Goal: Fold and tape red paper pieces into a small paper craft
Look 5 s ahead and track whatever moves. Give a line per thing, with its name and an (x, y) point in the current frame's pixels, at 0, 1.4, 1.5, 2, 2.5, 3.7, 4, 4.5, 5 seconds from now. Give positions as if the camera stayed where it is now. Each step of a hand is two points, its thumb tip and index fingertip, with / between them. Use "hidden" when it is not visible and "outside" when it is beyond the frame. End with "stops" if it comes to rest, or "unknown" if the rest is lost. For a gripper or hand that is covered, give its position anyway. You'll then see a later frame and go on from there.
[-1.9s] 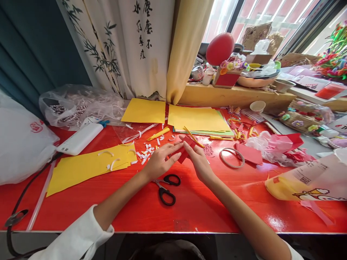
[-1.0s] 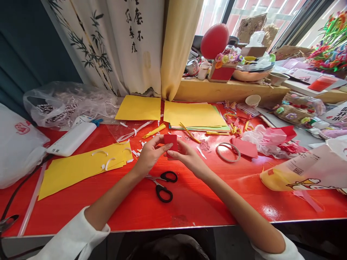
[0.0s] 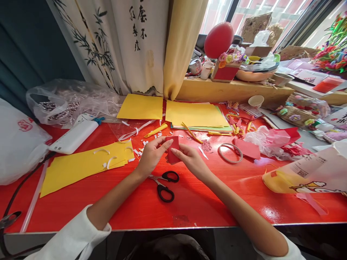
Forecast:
small folded red paper: (173, 147) (173, 149) (173, 149) (174, 149) (177, 159) (178, 162) (178, 162) (183, 157) (179, 161)
left hand: (173, 140)/(173, 146) (173, 141)/(173, 147) (173, 141)/(173, 147) (170, 140)/(171, 144) (175, 146)/(175, 151) (178, 151)/(177, 155) (178, 152)/(177, 156) (180, 154)/(177, 160) (180, 153)/(175, 160)
right hand: (172, 149)/(169, 152) (172, 150)/(167, 151) (171, 150)/(167, 151) (171, 148)/(168, 151) (179, 144)/(179, 150) (178, 145)/(179, 151) (179, 144)/(181, 149) stops

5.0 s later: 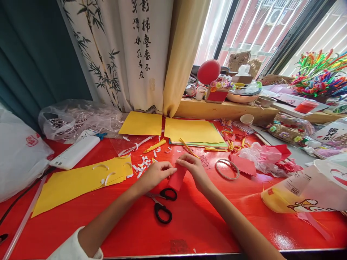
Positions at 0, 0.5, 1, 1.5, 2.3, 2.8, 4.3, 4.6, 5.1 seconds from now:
small folded red paper: (177, 177) (175, 177) (179, 171) (174, 179) (178, 170) (163, 139) (124, 89) (177, 146) (176, 181)
left hand: (178, 169)/(173, 176) (175, 165)/(173, 167) (176, 169)/(173, 173) (175, 168)/(170, 172) (174, 172)/(170, 176) (161, 140)/(159, 144) (124, 95)/(131, 99) (174, 153)/(170, 160) (176, 164)/(174, 170)
right hand: (178, 160)/(181, 164) (176, 160)/(179, 165) (179, 159)/(182, 162) (174, 163)/(178, 166) (181, 158)/(183, 161) (177, 159)/(184, 148) (116, 237)/(108, 235) (184, 152)/(183, 146) (180, 169)/(181, 173)

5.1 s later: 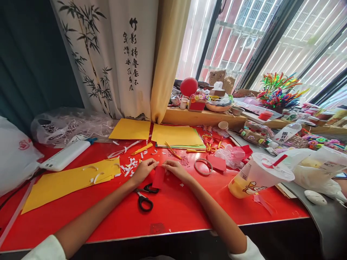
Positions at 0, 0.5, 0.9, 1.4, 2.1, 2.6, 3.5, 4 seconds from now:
small folded red paper: (158, 176) (159, 177) (159, 176) (168, 166) (159, 175) (159, 174) stops
right hand: (161, 166)/(163, 169) (161, 165)/(162, 168) (162, 164)/(163, 168) (173, 157)/(173, 159) (163, 162)/(165, 166) stops

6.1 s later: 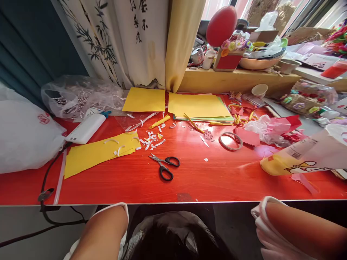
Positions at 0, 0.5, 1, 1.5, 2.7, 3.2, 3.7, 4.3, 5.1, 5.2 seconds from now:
small folded red paper: hidden hidden hidden (179, 141) (174, 135) (176, 135) (175, 137) stops

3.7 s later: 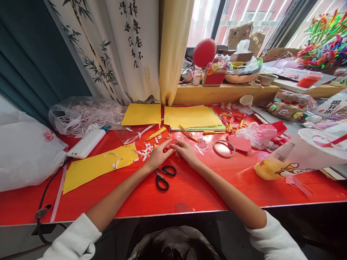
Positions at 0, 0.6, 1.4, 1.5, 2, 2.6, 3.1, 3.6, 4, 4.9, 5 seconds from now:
small folded red paper: (170, 147) (171, 147) (172, 148) (172, 148) (172, 150) (173, 152) (171, 152) (171, 153) stops
left hand: (173, 149)/(174, 142) (168, 145)/(170, 138) (169, 143)/(169, 137) (170, 144)/(169, 136) (168, 142)/(172, 143) (170, 143)/(167, 152) (168, 141)/(166, 142) (171, 145)/(170, 144) stops
right hand: (172, 144)/(175, 149) (174, 141)/(179, 147) (175, 142)/(173, 141) (175, 142)/(173, 140) (176, 140)/(173, 143) (174, 141)/(175, 146) (174, 142)/(174, 146) (173, 143)/(174, 148) stops

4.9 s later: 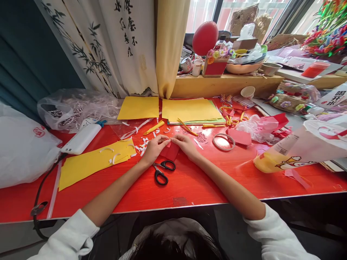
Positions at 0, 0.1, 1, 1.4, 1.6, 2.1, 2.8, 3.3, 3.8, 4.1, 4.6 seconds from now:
right hand: (171, 138)/(174, 144) (171, 138)/(174, 144) (171, 138)/(174, 143) (171, 138)/(174, 142) (172, 137)/(174, 142) (174, 134)/(177, 140) (178, 129)/(174, 139) (172, 141)/(169, 143) (170, 143)/(168, 139) (169, 147)/(176, 149) (179, 130)/(173, 144)

